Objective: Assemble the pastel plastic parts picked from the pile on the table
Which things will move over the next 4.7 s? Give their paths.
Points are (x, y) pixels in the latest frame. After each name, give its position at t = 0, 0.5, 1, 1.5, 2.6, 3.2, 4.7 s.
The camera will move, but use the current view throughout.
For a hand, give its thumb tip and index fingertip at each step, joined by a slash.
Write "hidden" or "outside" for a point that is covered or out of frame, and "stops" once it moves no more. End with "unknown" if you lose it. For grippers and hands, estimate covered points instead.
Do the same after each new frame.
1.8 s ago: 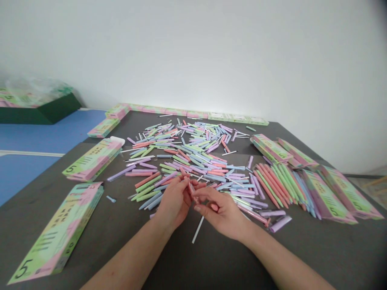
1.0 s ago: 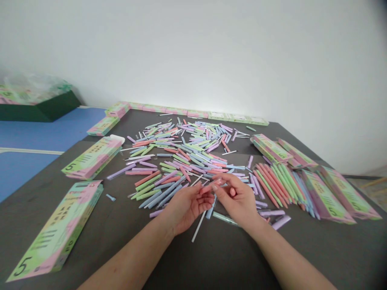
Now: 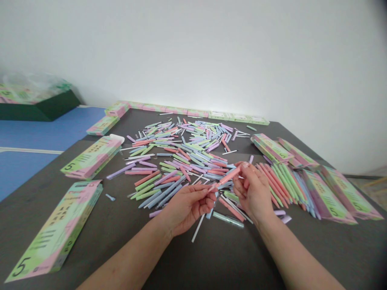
pink pen barrel: (228, 177) (228, 178) (215, 182) (214, 181) (213, 182) (223, 177) (220, 175)
white pen refill: (198, 227) (198, 227) (198, 227) (198, 227) (198, 227) (198, 227) (203, 194)
left hand: (211, 192)/(217, 192) (210, 193)/(217, 191) (204, 188)/(208, 188) (206, 183)/(205, 183) (198, 185)/(201, 186) (201, 194)/(204, 190) (199, 192)/(199, 195)
right hand: (243, 164)/(238, 168) (241, 165)/(237, 170) (223, 171)/(220, 176) (221, 174)/(216, 173) (217, 180)/(212, 180) (223, 176)/(217, 170) (223, 177)/(218, 172)

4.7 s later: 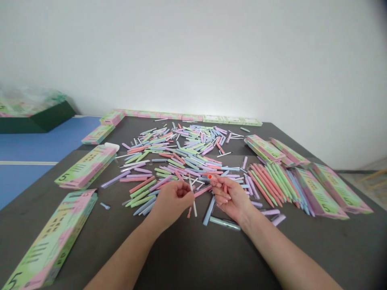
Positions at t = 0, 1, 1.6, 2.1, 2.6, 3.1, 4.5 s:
pink pen barrel: (213, 178) (203, 188) (200, 186) (199, 186) (195, 187) (187, 187) (202, 195)
white pen refill: (193, 198) (175, 178) (183, 179) (181, 177) (183, 174) (182, 167) (215, 188)
pink pen upper barrel: (225, 188) (216, 196) (216, 197) (214, 199) (211, 204) (214, 199) (232, 178)
left hand: (193, 196)/(192, 199) (176, 179)/(176, 181) (186, 183)/(188, 185) (190, 184)/(190, 179) (195, 184)/(195, 178) (189, 179)/(193, 176) (206, 199)/(212, 195)
right hand: (216, 179)/(211, 175) (205, 186)/(201, 186) (206, 185)/(201, 187) (204, 185)/(206, 190) (200, 189)/(193, 192) (205, 187)/(201, 189) (242, 169)/(234, 174)

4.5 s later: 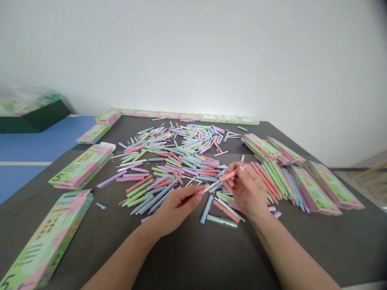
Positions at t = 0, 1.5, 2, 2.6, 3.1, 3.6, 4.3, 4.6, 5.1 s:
pink pen barrel: (200, 193) (205, 191) (206, 189) (206, 189) (204, 190) stops
pink pen upper barrel: (229, 176) (218, 185) (217, 184) (216, 184) (214, 186) stops
left hand: (203, 198)/(209, 193) (199, 199)/(206, 194) (198, 196)/(204, 195) (197, 196)/(203, 192) stops
right hand: (239, 167)/(230, 172) (209, 188)/(211, 188) (212, 189)/(210, 186) (212, 190)/(208, 179) (211, 184)/(218, 198) (212, 188)/(210, 186) (211, 188)/(209, 188) (210, 185)/(213, 194) (209, 189)/(205, 187)

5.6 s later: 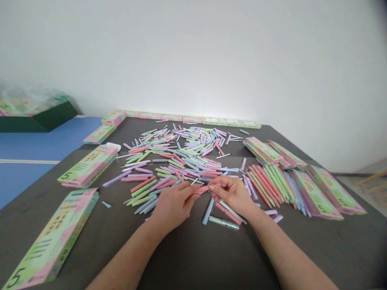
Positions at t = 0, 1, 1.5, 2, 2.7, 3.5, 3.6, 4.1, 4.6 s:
pink pen barrel: (203, 189) (217, 184) (213, 185) (211, 180) (262, 170) (265, 160) (266, 164) (265, 171) hidden
pink pen upper barrel: (218, 184) (223, 176) (215, 174) (213, 171) (238, 162) (264, 154) hidden hidden hidden
left hand: (198, 194)/(200, 187) (208, 207)/(218, 190) (209, 212)/(218, 209) (207, 209)/(218, 203) (198, 201)/(208, 191) (197, 204)/(206, 198) (198, 205)/(206, 201) (186, 188)/(191, 185) (181, 186)/(185, 187)
right hand: (208, 187)/(208, 188) (226, 168)/(228, 175) (213, 175)/(212, 183) (209, 182)/(208, 185) (261, 171)/(264, 173) (265, 161)/(267, 160) (266, 163)/(268, 164) (265, 169)/(269, 174) (220, 180)/(214, 179)

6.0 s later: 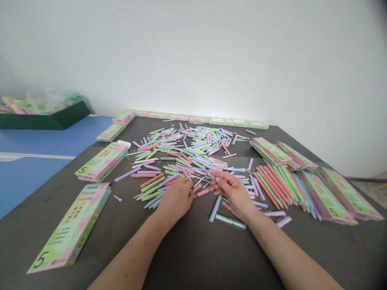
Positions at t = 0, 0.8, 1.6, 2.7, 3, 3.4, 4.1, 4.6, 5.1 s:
small pink pen plunger: hidden hidden (203, 183) (207, 185) (208, 186) (209, 185) (209, 184) (208, 188) (211, 189)
left hand: (193, 195)/(192, 192) (192, 196)/(194, 195) (204, 186)/(199, 194) (203, 182)/(202, 183) (209, 187)/(206, 194) (203, 183)/(202, 184) (203, 183)/(202, 184) (209, 188)/(205, 194) (212, 189)/(207, 191)
right hand: (215, 179)/(211, 175) (214, 180)/(212, 176) (211, 185)/(208, 182) (215, 187)/(213, 186) (211, 190)/(209, 188) (218, 187)/(216, 185) (217, 189)/(215, 185) (212, 191)/(209, 188) (211, 192)/(210, 188)

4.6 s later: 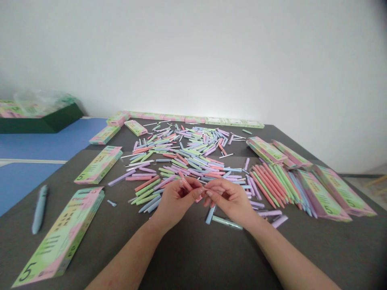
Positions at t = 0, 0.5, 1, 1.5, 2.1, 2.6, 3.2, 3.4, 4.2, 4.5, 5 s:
small pink pen plunger: (203, 190) (206, 191) (209, 192) (212, 192) (205, 190) (202, 192) (203, 195) stops
pink pen barrel: (186, 183) (187, 186) (189, 186) (189, 185) (189, 185) (188, 184) (193, 187) stops
left hand: (204, 190)/(201, 197) (207, 191)/(202, 193) (208, 193)/(200, 192) (188, 174)/(190, 175) (188, 173)/(189, 174) (187, 172)/(185, 172) (189, 174)/(187, 174) (189, 172)/(187, 174) (189, 173)/(186, 174) (191, 175)/(189, 175) (191, 174)/(189, 176)
right hand: (207, 193)/(204, 190) (207, 194)/(205, 190) (210, 188)/(206, 189) (211, 185)/(204, 181) (205, 197)/(199, 184) (204, 197)/(195, 188) (204, 199)/(205, 196) stops

